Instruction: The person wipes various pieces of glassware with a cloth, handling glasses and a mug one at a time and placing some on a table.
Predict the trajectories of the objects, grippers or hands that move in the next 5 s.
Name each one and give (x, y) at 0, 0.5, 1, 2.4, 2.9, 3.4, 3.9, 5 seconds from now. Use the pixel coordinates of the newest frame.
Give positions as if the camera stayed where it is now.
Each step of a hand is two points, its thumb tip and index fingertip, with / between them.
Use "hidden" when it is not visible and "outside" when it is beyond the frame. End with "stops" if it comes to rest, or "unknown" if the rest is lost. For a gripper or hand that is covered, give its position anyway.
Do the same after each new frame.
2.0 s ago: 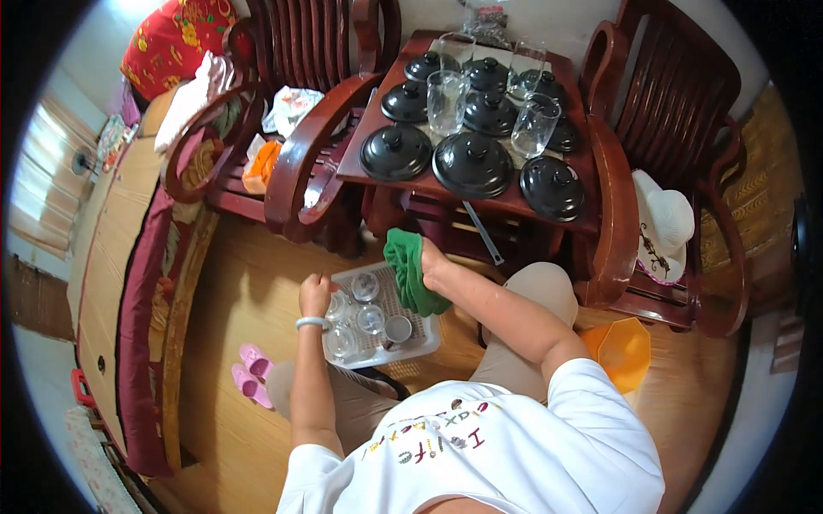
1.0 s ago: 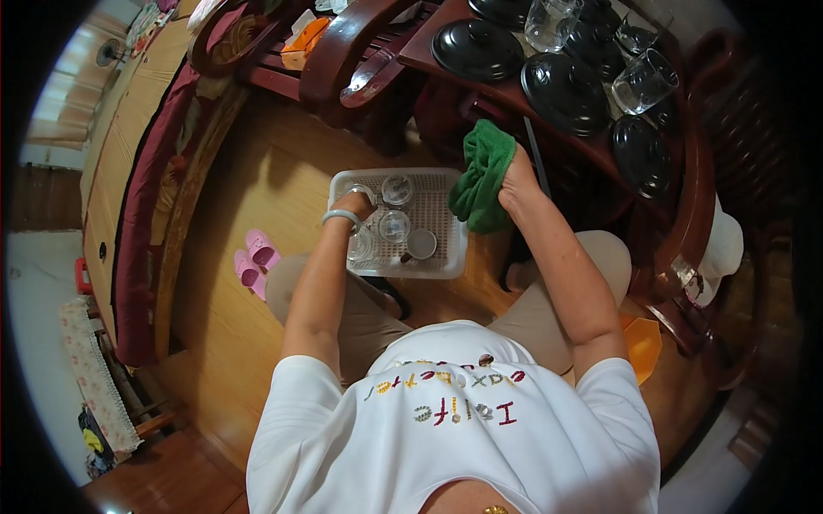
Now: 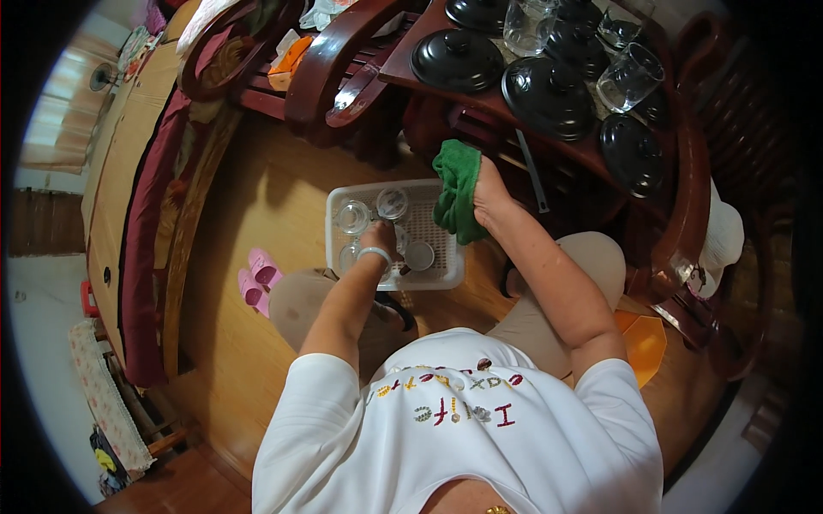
green cloth: (457, 190) (453, 191) (444, 185) (435, 192) (433, 203) (439, 194) (427, 175) (439, 198)
small round clear glass piece: (391, 203) (391, 205) (406, 191) (415, 194) (408, 183) (409, 189) hidden (411, 169)
left hand: (398, 260)/(385, 229) (397, 252)/(385, 225) (389, 180)/(410, 177) (409, 178)/(413, 167) (397, 173)/(398, 161) (402, 165)/(415, 170) (382, 164)/(421, 164) (390, 158)/(411, 150)
right hand: (449, 151)/(445, 158) (444, 153)/(440, 159) (437, 154)/(427, 151) (429, 166)/(429, 168) (428, 164)/(420, 168) (443, 154)/(430, 167) (406, 215)/(398, 193) (436, 179)/(435, 173)

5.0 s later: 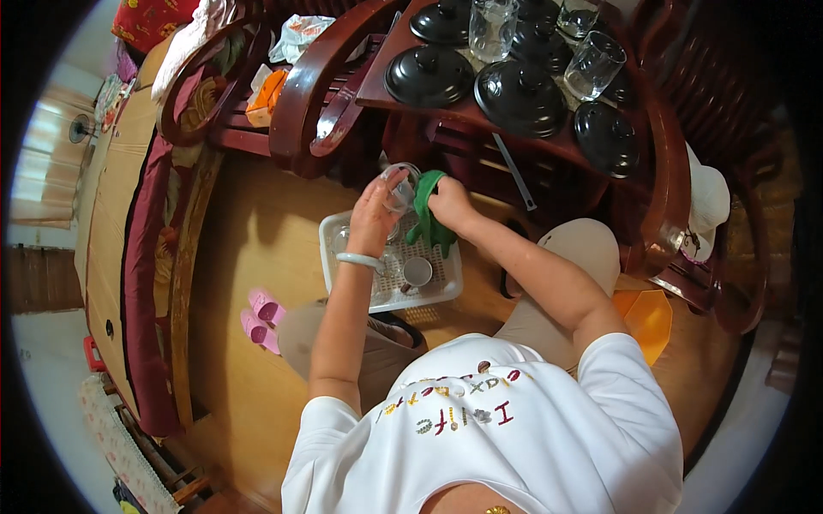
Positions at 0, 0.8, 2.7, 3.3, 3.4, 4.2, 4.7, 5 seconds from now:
green cloth: (430, 212) (434, 198) (410, 200) (427, 178) (422, 203) (429, 229) (438, 213) (436, 212)
brown mug with white interior: (417, 272) (417, 272) (436, 241) (411, 208) (397, 202) (347, 200) (370, 197) (396, 206)
small round clear glass piece: (400, 188) (382, 226) (382, 226) hidden hidden hidden hidden hidden
left hand: (378, 180)/(397, 169) (412, 259)/(413, 255) (423, 215)/(426, 231) (364, 201)/(354, 233) (351, 201)/(347, 236) (338, 206)/(342, 230) (361, 208)/(367, 235) (374, 216)/(380, 247)
right hand: (425, 194)/(422, 189) (429, 174)/(429, 171) (413, 209)/(419, 207) (417, 165)/(396, 182) (422, 164)/(396, 175) (417, 235)/(395, 189) (393, 242)/(384, 229) (401, 216)/(406, 180)

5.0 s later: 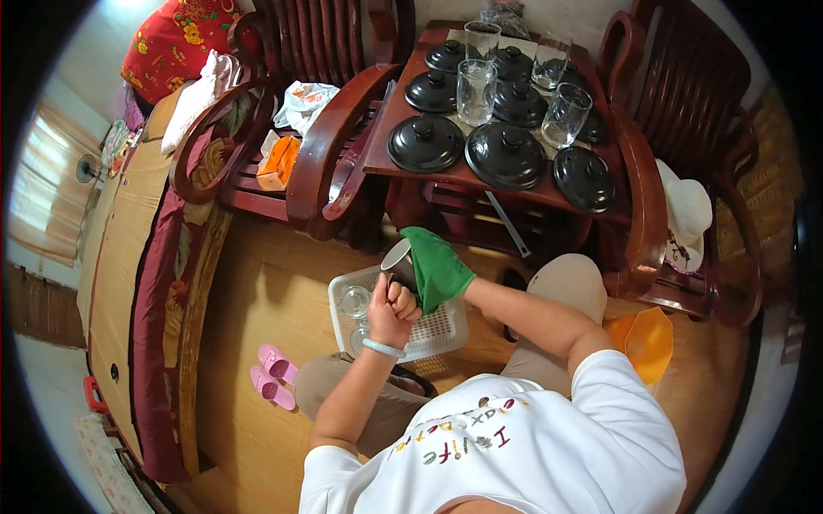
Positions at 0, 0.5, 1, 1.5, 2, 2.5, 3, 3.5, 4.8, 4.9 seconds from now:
green cloth: (436, 266) (456, 265) (455, 285) (457, 272) (459, 268) (461, 269) (456, 268) (459, 261) (446, 264) (447, 269)
brown mug with white interior: (401, 262) (417, 270) (424, 259) (416, 259) (417, 253) (420, 273) (417, 245) (417, 253) (411, 261) (412, 263)
left hand: (381, 273)/(389, 301) (374, 270)/(379, 306) (400, 276)/(403, 299) (390, 277)/(392, 303) (394, 265)/(389, 292) (377, 266)/(373, 299) (379, 254)/(388, 286) (382, 258)/(397, 287) (396, 270)/(399, 297) (396, 270)/(396, 299)
right hand: (405, 272)/(407, 239) (419, 293)/(411, 258) (416, 277)/(415, 262) (412, 279)/(411, 266) (421, 240)/(411, 247) (419, 247)/(408, 247) (437, 228)/(429, 236) (437, 225)/(433, 235) (420, 261)/(418, 242) (428, 278)/(420, 244)

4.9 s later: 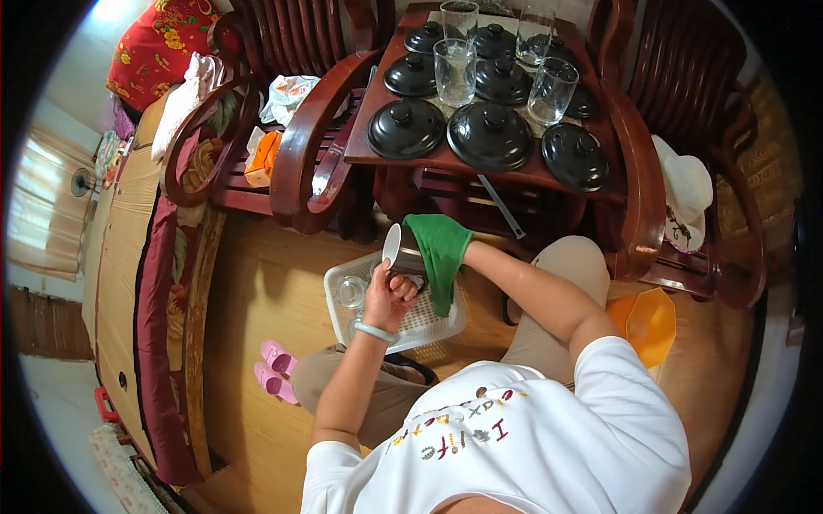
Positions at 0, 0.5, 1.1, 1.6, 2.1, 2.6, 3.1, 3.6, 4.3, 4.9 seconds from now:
green cloth: (440, 254) (454, 247) (450, 236) (434, 245) (450, 247) (446, 239) (447, 245) (446, 222) (440, 238) (432, 253)
brown mug with white interior: (404, 251) (419, 261) (406, 248) (394, 254) (407, 255) (399, 252) (405, 255) (398, 248) (390, 253) (398, 264)
left hand: (387, 258)/(389, 288) (385, 263)/(380, 294) (377, 260)/(378, 290) (376, 261)/(380, 290) (377, 259)/(382, 289) (376, 259)/(374, 287) (385, 262)/(382, 290) (370, 257)/(370, 286) (363, 262)/(370, 279) (383, 266)/(389, 280)
right hand: (421, 264)/(411, 230) (416, 236)/(404, 244) (420, 217)/(411, 219) (422, 259)/(395, 232) (441, 271)/(416, 229) (429, 272)/(400, 220) (420, 241)/(410, 223) (422, 207)/(418, 205) (412, 233)/(404, 219) (413, 261)/(408, 249)

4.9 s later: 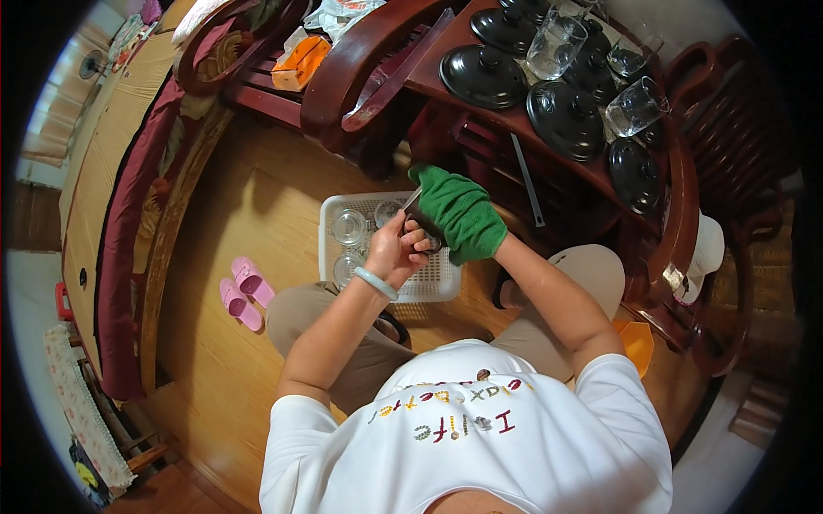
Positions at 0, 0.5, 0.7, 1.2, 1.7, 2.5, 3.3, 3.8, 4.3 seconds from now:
green cloth: (459, 212) (459, 211) (467, 209) (471, 211) (467, 213) (472, 216) (480, 212) (483, 199) (470, 214)
brown mug with white interior: (419, 212) (415, 214) (429, 216) (429, 216) (429, 218) (430, 221) (437, 214) (424, 195) (426, 203)
right hand: (436, 214)/(435, 200) (438, 223)/(429, 193) (443, 222)/(442, 185) (453, 223)/(444, 190) (441, 207)/(440, 201) (450, 222)/(448, 217) (456, 187)/(459, 184) (452, 210)/(441, 169) (452, 222)/(447, 189)

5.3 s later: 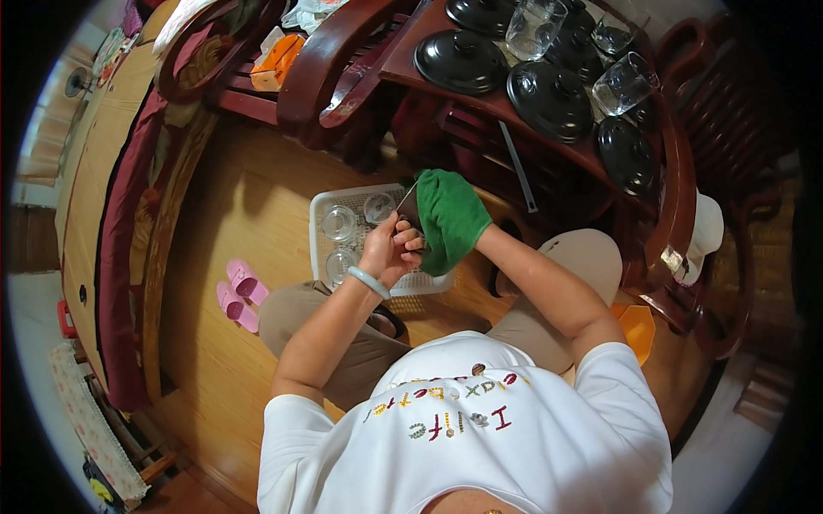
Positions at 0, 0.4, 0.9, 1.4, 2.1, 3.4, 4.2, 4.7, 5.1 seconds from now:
green cloth: (449, 218) (462, 205) (456, 203) (464, 188) (477, 187) (477, 197) (467, 196) (464, 210) (461, 189)
brown mug with white interior: (410, 206) (416, 198) (402, 180) (393, 176) (440, 211) (442, 224) (416, 181) (417, 196) (414, 206)
left hand: (395, 211)/(396, 228) (390, 204)/(388, 226) (371, 193)/(368, 218) (345, 178)/(355, 219) (419, 225)/(403, 228) (419, 242)/(399, 239) (368, 184)/(373, 183) (414, 213)/(415, 204) (409, 211)/(409, 203)
right hand: (424, 202)/(428, 193) (443, 191)/(447, 182) (444, 216)/(444, 203) (427, 179)/(427, 165) (443, 171)/(438, 173) (435, 194)/(420, 191) (439, 163)/(425, 159) (438, 168)/(424, 172) (427, 185)/(419, 172)

